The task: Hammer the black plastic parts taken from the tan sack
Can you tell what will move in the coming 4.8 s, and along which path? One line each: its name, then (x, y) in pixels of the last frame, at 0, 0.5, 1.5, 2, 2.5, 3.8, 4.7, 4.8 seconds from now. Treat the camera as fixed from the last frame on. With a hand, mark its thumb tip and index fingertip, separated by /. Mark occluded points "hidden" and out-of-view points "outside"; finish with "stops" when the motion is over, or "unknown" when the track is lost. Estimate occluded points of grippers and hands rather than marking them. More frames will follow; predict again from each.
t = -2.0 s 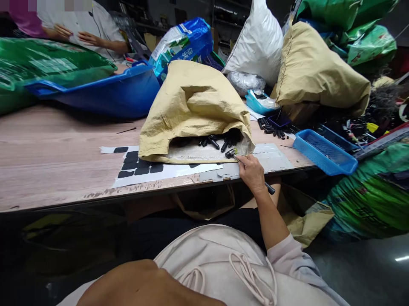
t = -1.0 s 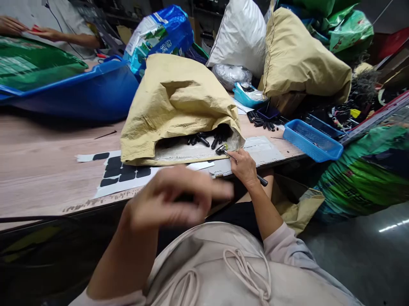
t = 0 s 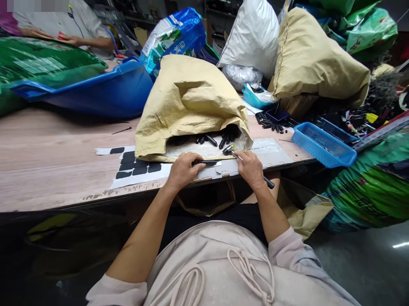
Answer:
small hammer with black grip: (246, 166) (233, 173) (239, 168) (245, 165) (245, 165) (245, 165) (231, 172) (231, 174)
black plastic part: (201, 162) (206, 162) (206, 161) (212, 175) hidden hidden hidden hidden
left hand: (203, 165)/(203, 163) (207, 166)/(208, 163) (207, 165)/(208, 162) (213, 178)/(214, 175) unknown
right hand: (240, 159)/(234, 153) (229, 167)/(220, 158) (233, 163)/(225, 154) (238, 158)/(230, 154) (238, 159)/(230, 154) (238, 159)/(231, 153) (226, 166)/(217, 159) (226, 167)/(217, 160)

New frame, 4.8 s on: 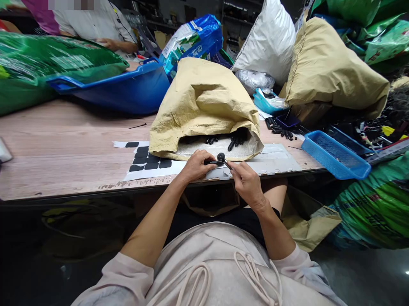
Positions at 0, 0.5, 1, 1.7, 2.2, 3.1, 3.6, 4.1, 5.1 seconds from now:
small hammer with black grip: (238, 177) (256, 172) (255, 172) (254, 171) (254, 172) (254, 172) (253, 172) (245, 172) (243, 173)
black plastic part: (213, 162) (214, 163) (214, 164) (227, 193) hidden hidden hidden hidden hidden
black plastic part: hidden hidden hidden hidden hidden (195, 143) (216, 162) stops
left hand: (215, 166)/(215, 163) (215, 166)/(214, 164) (217, 166)/(214, 165) (226, 195)/(227, 191) (216, 200)/(219, 194) (197, 146)/(195, 144) (217, 166)/(216, 162) stops
right hand: (233, 170)/(225, 162) (248, 162)/(242, 157) (248, 162)/(243, 157) (247, 161)/(245, 159) (246, 161)/(245, 160) (246, 161)/(244, 159) (246, 162)/(244, 159) (239, 164)/(233, 157) (237, 166)/(231, 158)

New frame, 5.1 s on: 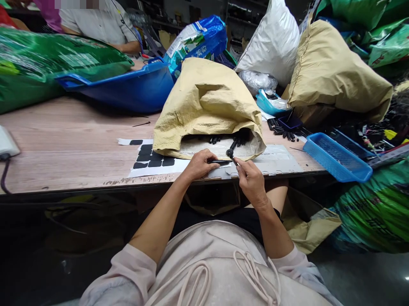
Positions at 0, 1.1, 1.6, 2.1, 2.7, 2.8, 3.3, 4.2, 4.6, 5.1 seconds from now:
small hammer with black grip: (245, 173) (255, 173) (254, 174) (255, 174) (254, 173) (254, 173) (254, 174) (236, 178) (237, 178) (256, 174)
black plastic part: hidden hidden hidden hidden (215, 140) (215, 138) (214, 164) stops
left hand: (218, 165)/(218, 163) (220, 163)/(221, 163) (216, 194)/(215, 194) (219, 202)/(218, 199) (218, 141)/(217, 140) (218, 141)/(214, 139) (214, 166)/(212, 164) stops
right hand: (239, 166)/(232, 158) (249, 163)/(245, 158) (247, 163)/(245, 159) (247, 163)/(245, 158) (247, 163)/(244, 159) (247, 164)/(244, 159) (246, 164)/(244, 160) (228, 170)/(221, 161) (231, 170)/(223, 162) (250, 163)/(245, 157)

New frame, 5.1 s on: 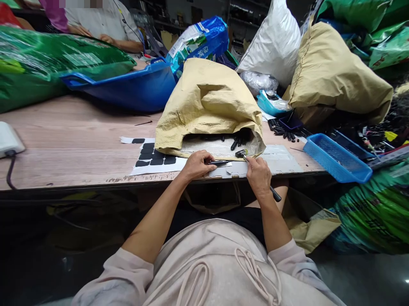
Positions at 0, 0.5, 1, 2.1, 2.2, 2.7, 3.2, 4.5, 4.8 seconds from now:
small hammer with black grip: (256, 173) (255, 172) (254, 172) (254, 173) (255, 173) (237, 175) (239, 174) (255, 170) (254, 170)
black plastic part: (216, 162) (232, 201) hidden hidden hidden hidden hidden hidden hidden
left hand: (214, 166)/(213, 163) (226, 201)/(227, 198) unknown
right hand: (251, 162)/(246, 157) (247, 163)/(245, 157) (246, 163)/(245, 157) (247, 162)/(244, 158) (248, 162)/(244, 157) (232, 167)/(225, 158) (232, 166)/(226, 157) (248, 159)/(245, 156) (247, 159)/(244, 157)

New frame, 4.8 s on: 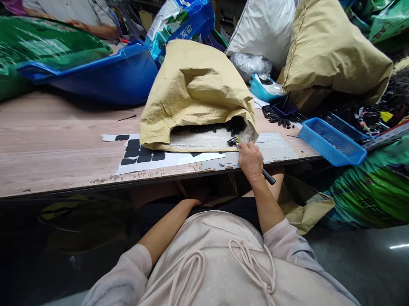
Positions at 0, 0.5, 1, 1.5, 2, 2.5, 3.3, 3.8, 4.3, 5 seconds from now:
small hammer with black grip: (250, 160) (250, 160) (250, 160) (251, 159) (232, 166) (233, 167) (250, 159) stops
black plastic part: hidden hidden (206, 136) (210, 153) (210, 154) (209, 153) (211, 156) (223, 185) hidden hidden
left hand: (212, 199)/(211, 199) (215, 141)/(215, 139) (209, 140)/(207, 139) (210, 158)/(209, 154) (210, 158)/(210, 154) (210, 157)/(210, 154) (212, 158)/(210, 156) (221, 186)/(221, 184) (217, 194)/(217, 191) (186, 135)/(186, 133)
right hand: (242, 150)/(239, 147) (242, 150)/(239, 147) (242, 150)/(238, 147) (244, 151)/(239, 146) (226, 158)/(218, 150) (228, 159)/(221, 151) (244, 149)/(239, 144) stops

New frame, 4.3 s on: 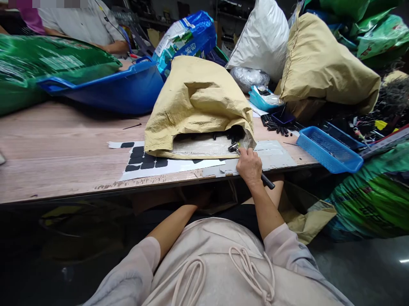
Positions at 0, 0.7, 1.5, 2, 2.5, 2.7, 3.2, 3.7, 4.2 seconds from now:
small hammer with black grip: (249, 166) (249, 166) (249, 166) (235, 174) (238, 176) (246, 167) (250, 163) stops
black plastic part: hidden hidden (213, 160) (212, 160) (212, 160) (213, 159) (231, 198) hidden hidden
left hand: (217, 201)/(216, 198) (187, 142)/(187, 140) (214, 163)/(213, 161) (214, 163)/(215, 162) (213, 163)/(215, 161) (213, 164)/(214, 161) (227, 200)/(230, 195) (219, 202)/(215, 202) (200, 136)/(195, 136)
right hand: (242, 156)/(240, 150) (241, 156)/(239, 150) (243, 157)/(238, 150) (227, 166)/(219, 158) (233, 166)/(225, 158) (239, 158)/(232, 150) (241, 155)/(237, 149) stops

